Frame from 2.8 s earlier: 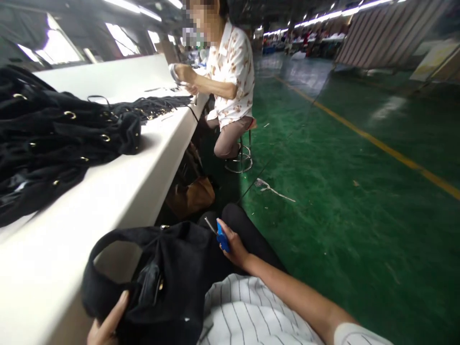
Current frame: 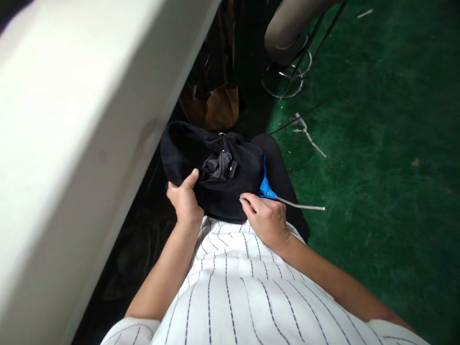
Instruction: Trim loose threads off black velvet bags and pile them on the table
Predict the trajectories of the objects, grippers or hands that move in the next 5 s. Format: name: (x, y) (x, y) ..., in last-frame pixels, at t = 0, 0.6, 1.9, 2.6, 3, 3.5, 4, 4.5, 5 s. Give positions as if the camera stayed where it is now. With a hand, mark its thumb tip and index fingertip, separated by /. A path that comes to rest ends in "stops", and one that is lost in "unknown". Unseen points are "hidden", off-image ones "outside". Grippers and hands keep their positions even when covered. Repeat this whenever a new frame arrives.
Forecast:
right hand: (245, 198)/(242, 198) (247, 197)/(244, 201) (244, 201)/(241, 202) (244, 201)/(240, 203) (244, 204)/(238, 203) (244, 204)/(237, 200) (245, 202)/(239, 201) (245, 198)/(244, 203) (254, 208)/(250, 215)

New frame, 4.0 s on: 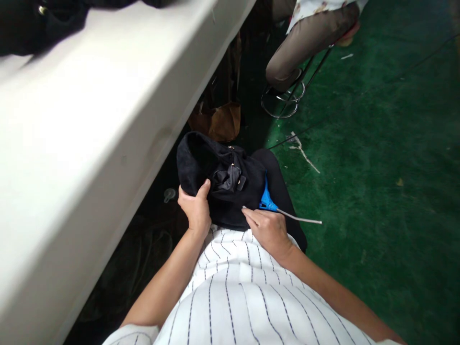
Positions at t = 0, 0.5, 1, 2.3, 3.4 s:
right hand: (248, 212)/(242, 210) (247, 208)/(246, 213) (258, 217)/(254, 224) (323, 216)/(323, 219) (261, 205)/(255, 181)

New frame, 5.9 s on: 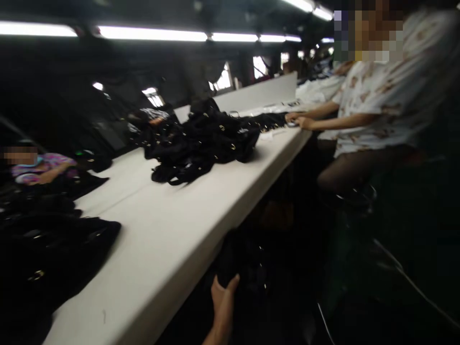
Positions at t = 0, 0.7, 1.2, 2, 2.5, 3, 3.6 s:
black velvet bag: (246, 268) (247, 283) (249, 285) (260, 254) (259, 256) (252, 258) (251, 259)
left hand: (234, 270)/(225, 264) (236, 269)/(226, 263) (236, 269)/(224, 262) (253, 252)/(238, 242) (254, 255)/(240, 244) (247, 259)/(232, 249) (246, 260)/(231, 249)
right hand: (315, 297)/(320, 285) outside outside outside outside outside outside

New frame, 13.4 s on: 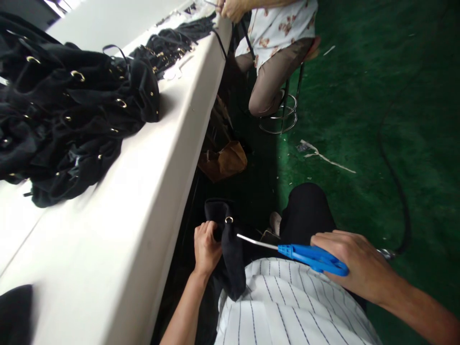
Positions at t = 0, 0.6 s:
blue air blow gun: (313, 258) (292, 248)
right hand: (317, 254)/(320, 256) (301, 246)/(307, 252)

